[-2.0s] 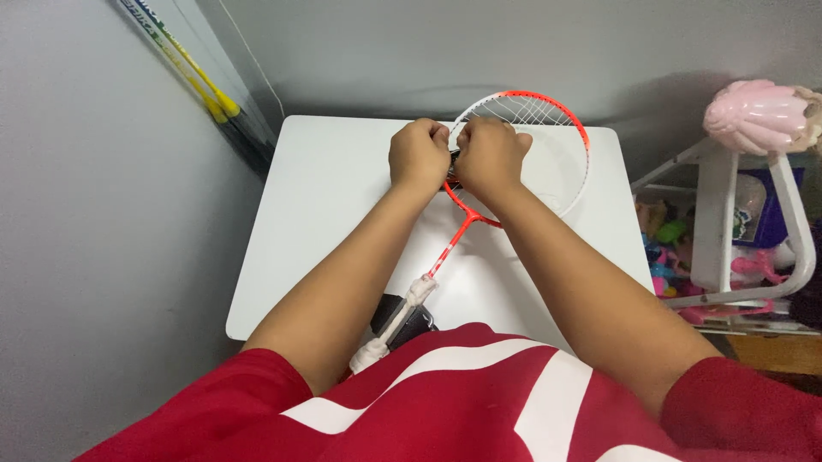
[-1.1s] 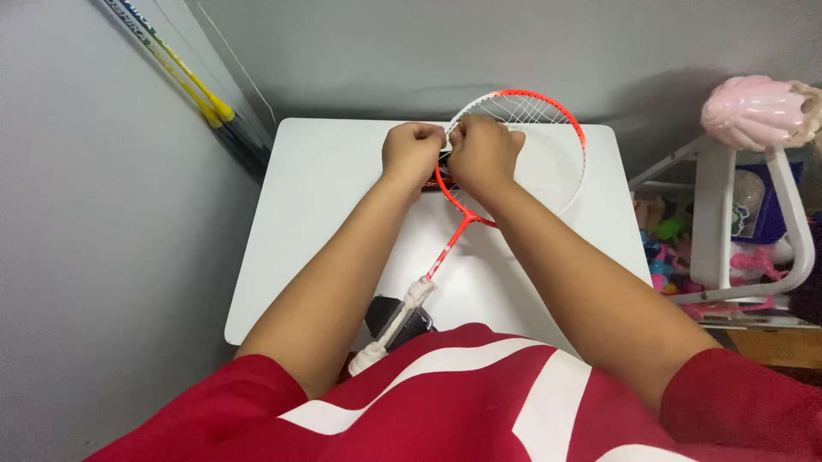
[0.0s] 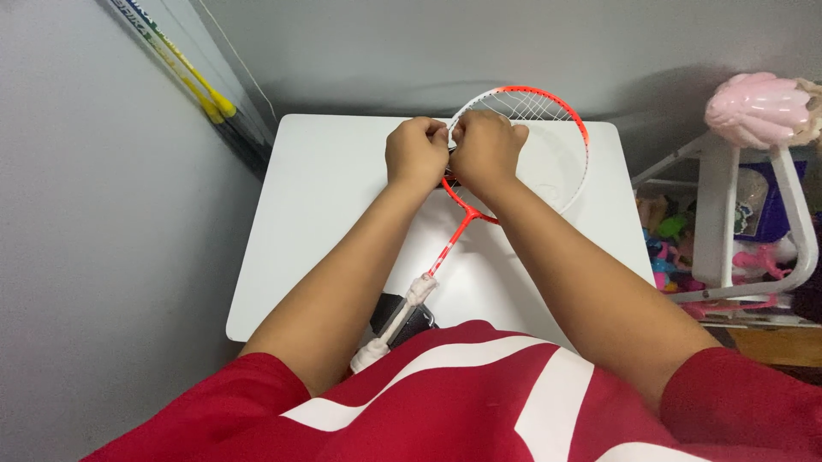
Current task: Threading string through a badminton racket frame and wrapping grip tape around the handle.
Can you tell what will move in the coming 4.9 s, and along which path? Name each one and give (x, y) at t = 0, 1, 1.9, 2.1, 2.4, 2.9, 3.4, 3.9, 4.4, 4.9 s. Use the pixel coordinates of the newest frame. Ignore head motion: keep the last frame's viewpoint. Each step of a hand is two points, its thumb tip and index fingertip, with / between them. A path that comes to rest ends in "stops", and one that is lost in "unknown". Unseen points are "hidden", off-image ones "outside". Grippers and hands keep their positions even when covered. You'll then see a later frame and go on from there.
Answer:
thin white racket string: (451, 128) (452, 129) (451, 127) (451, 126) (452, 126) (450, 127) (407, 110) (395, 113) (389, 98) (450, 126)
left hand: (443, 130)/(443, 130) (442, 131)/(442, 130) (443, 131)/(443, 131) (442, 130)/(442, 132) (442, 131)/(443, 132) (441, 126)/(446, 134) (375, 88)/(383, 87) (357, 86)/(363, 86) (361, 87)/(365, 90) (442, 119)/(431, 127)
right hand: (465, 142)/(464, 144) (468, 147)/(466, 145) (470, 155)/(467, 142) (468, 153)/(465, 141) (465, 152)/(464, 140) (466, 140)/(462, 137) (436, 117)/(441, 108) (416, 118)/(406, 112) (564, 200)/(606, 189) (659, 256)/(642, 265)

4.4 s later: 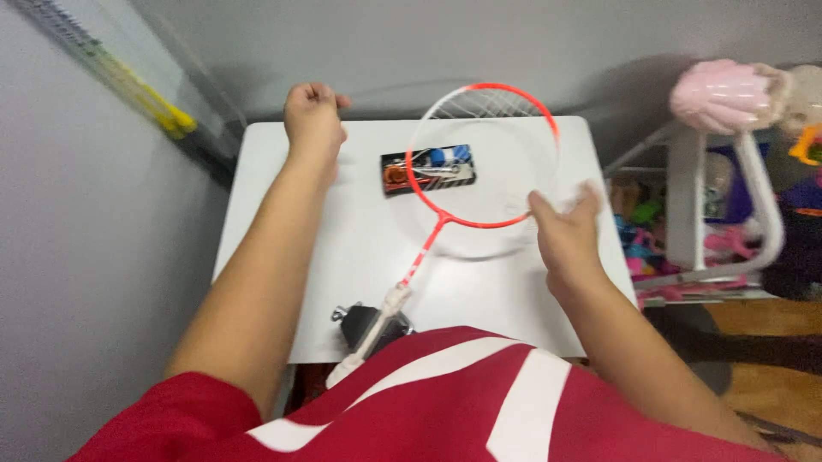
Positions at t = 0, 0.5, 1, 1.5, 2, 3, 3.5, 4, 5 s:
orange and white badminton racket: (444, 218) (444, 218) (444, 218) (444, 218) (444, 218) (444, 218) (444, 218) (444, 218) (434, 231)
thin white racket string: (360, 103) (426, 128) (334, 81) (277, 232) (160, 67) (397, 142) (385, 200) (384, 164) (395, 168)
left hand: (331, 92)/(335, 95) (413, 121)/(403, 129) outside/(187, 46) (305, 130)/(307, 188) (14, 46)/(35, 85) (387, 139)/(385, 152) (389, 137)/(387, 154) (368, 128)/(366, 147) (381, 163)/(385, 148)
right hand: (536, 194)/(576, 181) (630, 243)/(615, 253) (488, 191)/(521, 139) (221, 397)/(183, 383) (328, 153)/(333, 96) (567, 196)/(572, 195) (580, 210)/(571, 221) (593, 213)/(588, 229) (477, 256)/(473, 245)

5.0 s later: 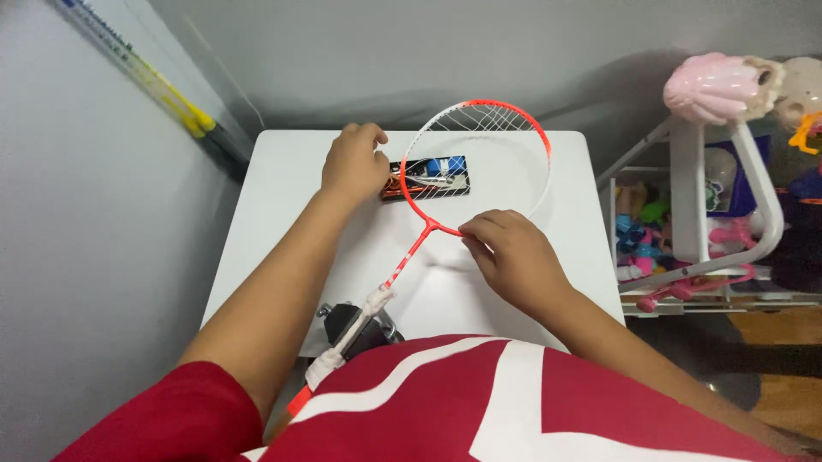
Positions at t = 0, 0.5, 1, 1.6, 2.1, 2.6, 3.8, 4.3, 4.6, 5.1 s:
orange and white badminton racket: (432, 225) (430, 223) (433, 220) (455, 266) (468, 328) (437, 335) (325, 295) stops
thin white racket string: (389, 160) (341, 189) (341, 189) (341, 189) (341, 189) (341, 189) hidden hidden hidden hidden
black and orange grip wrap: (392, 185) (392, 185) (392, 185) (392, 185) (392, 185) (360, 187) (156, 251) (170, 241) stops
left hand: (377, 158)/(382, 143) (409, 294)/(391, 282) (400, 277)/(389, 284) (398, 298)/(387, 305) (401, 341)/(391, 333) (375, 325)/(367, 303) (193, 242)/(203, 241) (196, 235)/(207, 233) stops
right hand: (469, 244)/(466, 234) (466, 229)/(461, 211) (383, 293)/(384, 302) (392, 337)/(383, 337) (387, 178)/(384, 179) (384, 184)/(391, 182) (171, 227)/(192, 224) (184, 217)/(208, 217) stops

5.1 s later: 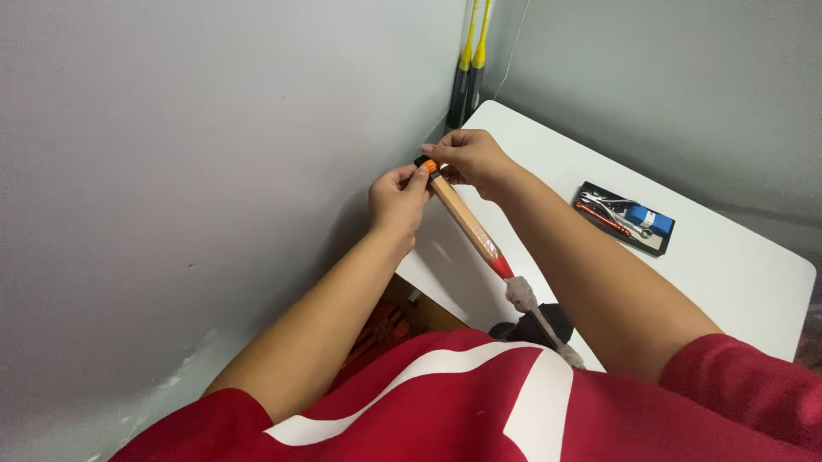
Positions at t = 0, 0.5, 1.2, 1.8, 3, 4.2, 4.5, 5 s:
black and orange grip wrap: (428, 166) (427, 172) (432, 174) (432, 170) (438, 165) (446, 159) (449, 163) (460, 160)
left hand: (423, 169)/(422, 169) (423, 172)/(423, 174) (419, 164)/(432, 179) (422, 168)/(433, 178) (435, 162)/(446, 183) (441, 146)/(449, 164) (441, 158)/(453, 174) (448, 159)/(458, 174)
right hand: (425, 147)/(437, 156) (428, 157)/(432, 169) (435, 162)/(432, 179) (450, 158)/(431, 169) (460, 165)/(451, 201) (449, 142)/(447, 166) (456, 152)/(452, 179) (475, 142)/(466, 158)

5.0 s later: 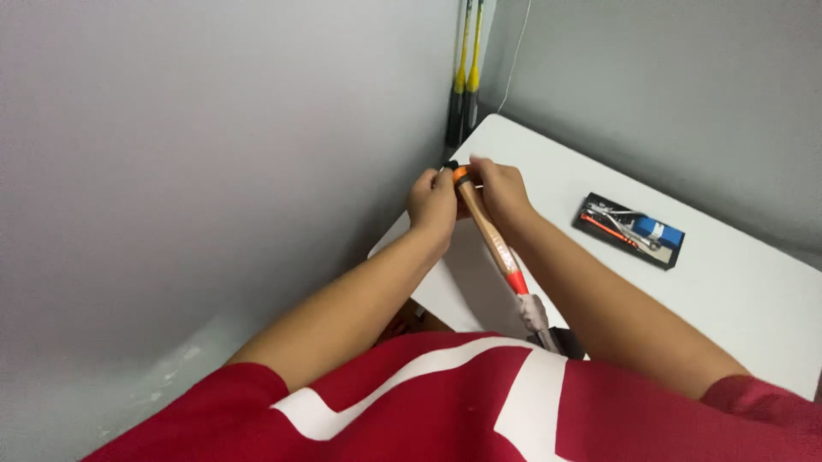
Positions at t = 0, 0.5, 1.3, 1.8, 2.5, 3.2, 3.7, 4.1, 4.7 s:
left hand: (445, 171)/(455, 186) (448, 169)/(461, 187) (434, 164)/(454, 175) (440, 161)/(455, 176) (452, 167)/(459, 167) (465, 179)/(453, 160) (464, 186)/(453, 166) (462, 186)/(454, 166) (440, 164)/(459, 181)
right hand: (472, 154)/(463, 170) (459, 158)/(452, 187) (454, 161)/(452, 187) (454, 158)/(445, 193) (461, 152)/(460, 178) (488, 146)/(464, 165) (465, 149)/(465, 173) (455, 158)/(443, 185) (464, 160)/(446, 195)

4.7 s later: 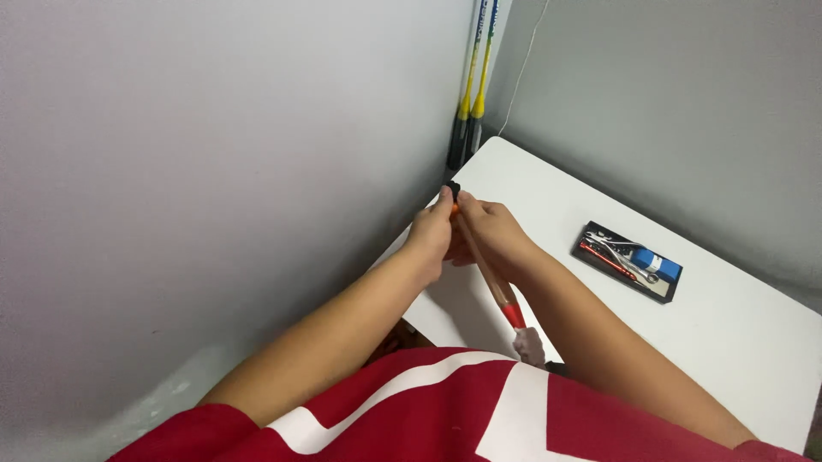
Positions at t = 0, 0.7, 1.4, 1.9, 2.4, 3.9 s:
orange and white badminton racket: (518, 325) (524, 320) (520, 314) (518, 309) (524, 327) (513, 306)
black and orange grip wrap: (453, 198) (462, 201) (465, 203) (466, 209) (471, 219) (469, 219)
left hand: (439, 191)/(457, 207) (453, 203)/(472, 215) (456, 210)/(477, 224) (479, 242)/(493, 262) (484, 254)/(498, 278) (535, 275)/(496, 280)
right hand: (463, 190)/(444, 223) (479, 185)/(462, 207) (482, 190)/(462, 216) (492, 230)/(478, 259) (494, 246)/(480, 255) (505, 306)/(511, 300)

